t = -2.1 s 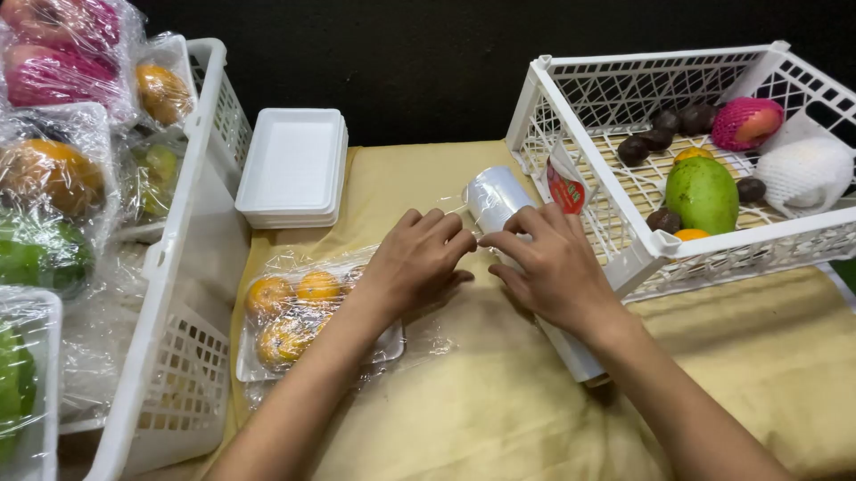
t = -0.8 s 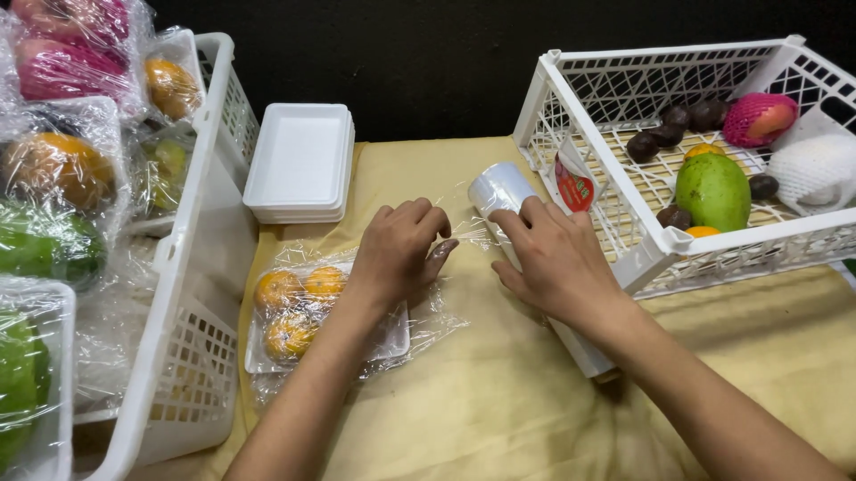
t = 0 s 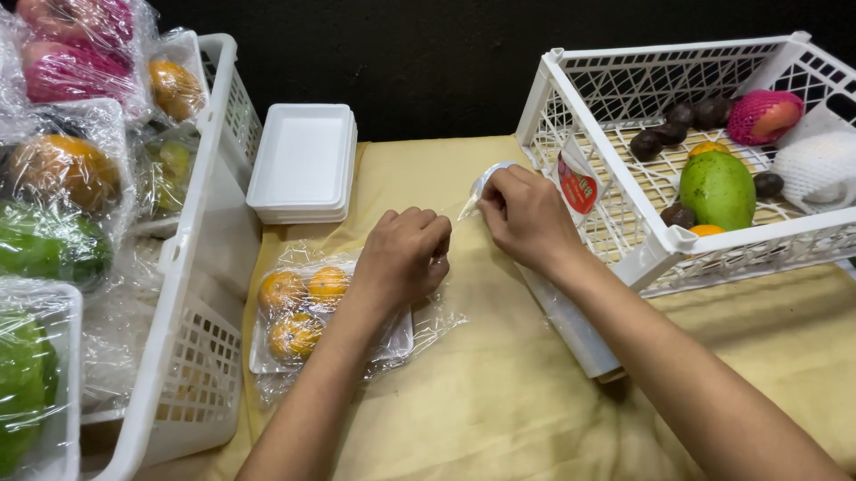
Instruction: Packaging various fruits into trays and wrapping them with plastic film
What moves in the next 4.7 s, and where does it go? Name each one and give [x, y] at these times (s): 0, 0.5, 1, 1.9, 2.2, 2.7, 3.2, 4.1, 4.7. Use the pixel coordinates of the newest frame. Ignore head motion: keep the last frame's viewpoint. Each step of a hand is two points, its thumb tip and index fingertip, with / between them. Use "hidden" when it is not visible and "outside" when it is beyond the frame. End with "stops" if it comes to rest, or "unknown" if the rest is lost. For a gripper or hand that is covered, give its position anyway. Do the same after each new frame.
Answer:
white tray of oranges in plastic film: [332, 311] [332, 311] [332, 311] [332, 311] [332, 311] [332, 311] [333, 312] [362, 262] [395, 247]
left hand: [443, 255]/[437, 248] [425, 234]/[428, 238] [439, 245]/[436, 249] [416, 236]/[422, 236] [446, 223]/[428, 213] [404, 220]/[410, 199] [412, 239]/[404, 238] [358, 146]/[356, 160] [307, 156]/[320, 171]
right hand: [488, 200]/[491, 202] [464, 211]/[472, 206] [486, 186]/[483, 178] [495, 163]/[496, 165] [477, 238]/[480, 175] [420, 282]/[421, 286] [453, 298]/[450, 312] [460, 175]/[457, 191] [452, 117]/[444, 135]

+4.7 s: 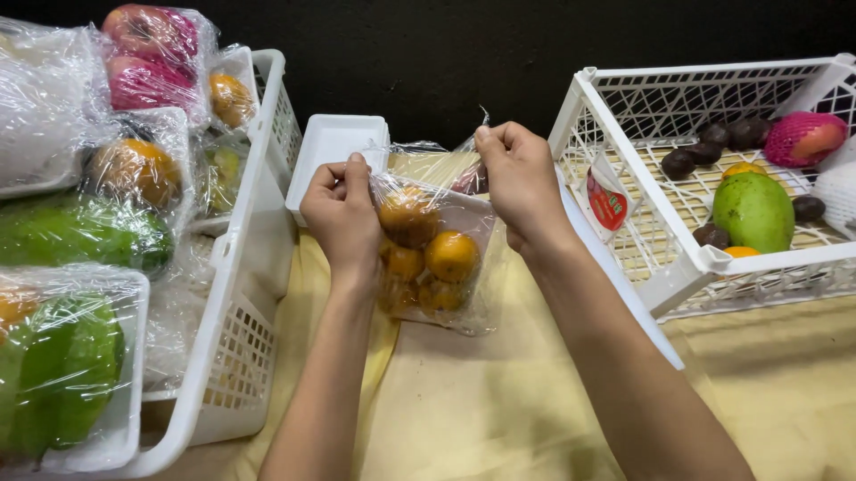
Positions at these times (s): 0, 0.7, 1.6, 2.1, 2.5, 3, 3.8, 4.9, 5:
white tray of oranges in plastic film: [428, 251] [440, 237] [436, 238] [437, 242] [438, 243] [435, 242] [436, 245] [429, 243] [428, 245]
left hand: [351, 162]/[362, 177] [396, 169]/[404, 190] [384, 174]/[384, 206] [386, 177]/[376, 209] [391, 185]/[374, 208] [379, 197]/[373, 204] [377, 201]/[361, 213] [377, 177]/[369, 199] [372, 176]/[365, 201]
right hand: [488, 130]/[480, 146] [479, 117]/[474, 136] [470, 152]/[470, 181] [481, 170]/[477, 189] [482, 181]/[483, 182] [476, 181]/[478, 174] [477, 200]/[467, 164] [427, 208]/[439, 186] [427, 208]/[438, 195]

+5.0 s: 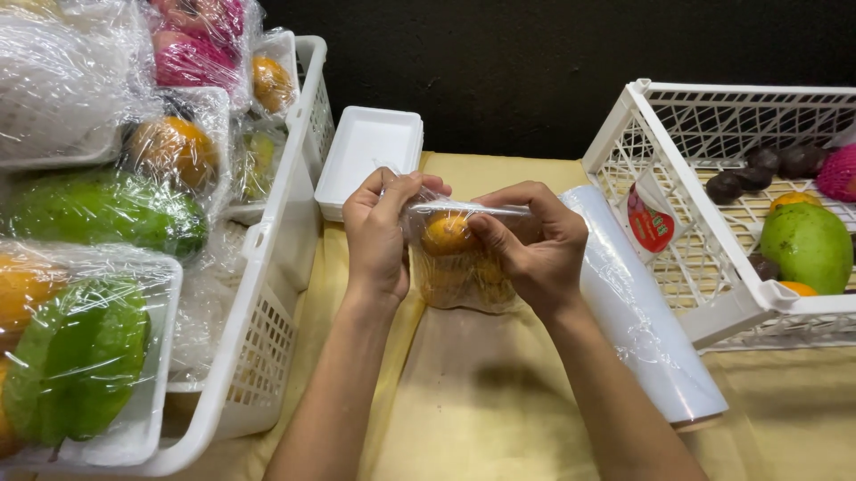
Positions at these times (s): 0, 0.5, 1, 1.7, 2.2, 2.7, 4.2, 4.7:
white tray of oranges in plastic film: [471, 254] [474, 255] [476, 252] [466, 220] [447, 240] [450, 255] stops
left hand: [417, 176]/[407, 202] [432, 198]/[416, 198] [413, 176]/[433, 171] [414, 189]/[414, 195] [409, 190]/[394, 188] [421, 207]/[411, 210] [411, 194]/[408, 205] [406, 203]/[405, 207]
right hand: [473, 215]/[486, 201] [489, 207]/[496, 207] [495, 205]/[497, 203] [565, 190]/[545, 192] [532, 196]/[496, 186] [507, 196]/[498, 214] [530, 203]/[539, 188] [531, 207]/[538, 199]

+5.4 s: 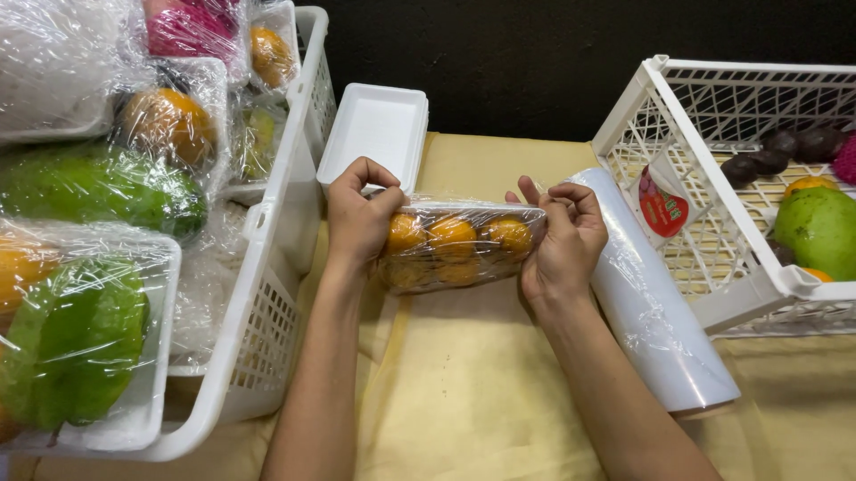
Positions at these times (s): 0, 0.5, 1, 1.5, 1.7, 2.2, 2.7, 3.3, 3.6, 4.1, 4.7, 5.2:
white tray of oranges in plastic film: [456, 243] [454, 245] [452, 249] [450, 250] [450, 247] [453, 245] [479, 181] [453, 186] [467, 219] [479, 214] stops
left hand: [396, 197]/[396, 187] [395, 215]/[428, 201] [394, 209]/[428, 208] [386, 214]/[410, 207] [390, 210]/[413, 202] [373, 166]/[425, 186] [378, 162]/[423, 155] [371, 172]/[377, 172] [395, 171]/[402, 180] [372, 161]/[371, 161] [382, 160]/[395, 171] [366, 148]/[374, 155]
right hand: [540, 197]/[550, 195] [546, 216]/[548, 191] [494, 206]/[476, 210] [483, 211]/[482, 211] [491, 200]/[482, 202] [516, 189]/[496, 202] [573, 181]/[524, 179] [521, 201]/[500, 190] [515, 178]/[472, 186] [540, 174]/[490, 170] [527, 184]/[497, 176] [544, 191]/[511, 172]

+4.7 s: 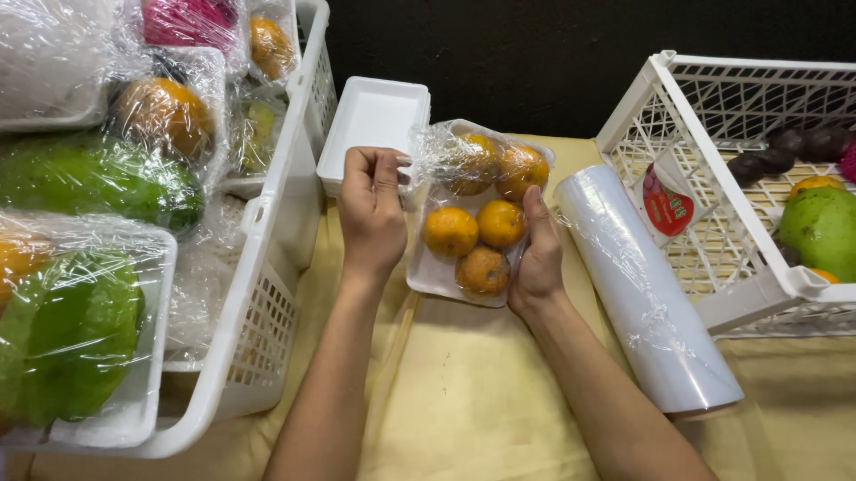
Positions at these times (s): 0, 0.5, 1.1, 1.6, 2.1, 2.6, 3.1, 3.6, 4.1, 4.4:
white tray of oranges in plastic film: [479, 215] [484, 216] [465, 199] [454, 237] [455, 245] stops
left hand: [386, 154]/[399, 166] [370, 142]/[378, 149] [413, 171]/[404, 149] [410, 211]/[425, 169] [430, 174]/[431, 186] [446, 191]/[441, 192] [446, 172]/[439, 192] [457, 189]/[454, 179] [448, 179]/[446, 202] [450, 182]/[448, 193]
right hand: [533, 181]/[503, 172] [550, 187]/[517, 168] [585, 172]/[596, 148] [512, 194]/[502, 195] [511, 220]/[510, 225] [524, 204]/[519, 208] [474, 210]/[490, 177] [494, 195]/[493, 204] [498, 190]/[499, 199] [500, 190]/[498, 198]

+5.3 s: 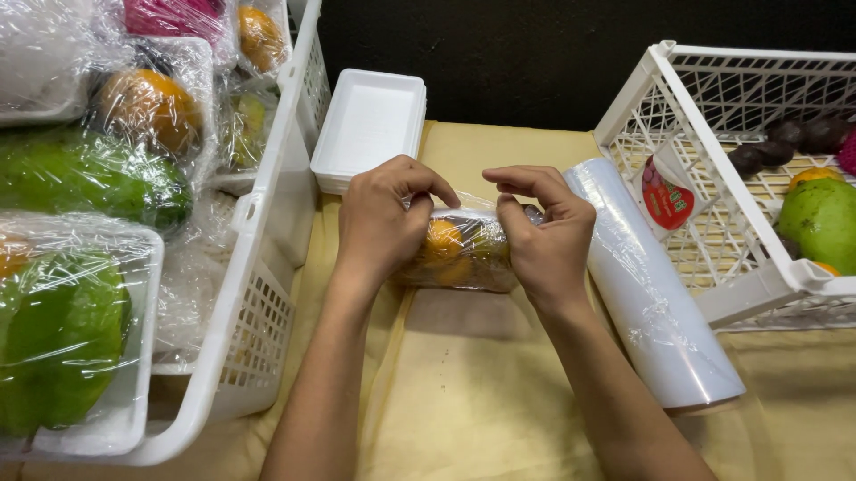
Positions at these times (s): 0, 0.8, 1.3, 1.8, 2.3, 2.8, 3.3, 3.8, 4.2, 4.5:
left hand: [422, 196]/[458, 200] [465, 207]/[449, 208] [464, 207]/[450, 205] [465, 205]/[447, 207] [463, 197]/[467, 198] [467, 202]/[454, 204] [461, 205]/[448, 211] [406, 178]/[425, 193] [422, 185]/[420, 199] [413, 197]/[417, 198]
right hand: [502, 198]/[489, 171] [537, 201]/[516, 195] [529, 187]/[527, 194] [524, 188]/[528, 205] [530, 185]/[529, 202] [528, 181]/[531, 203] [510, 193]/[484, 175] [498, 185]/[483, 196] stops

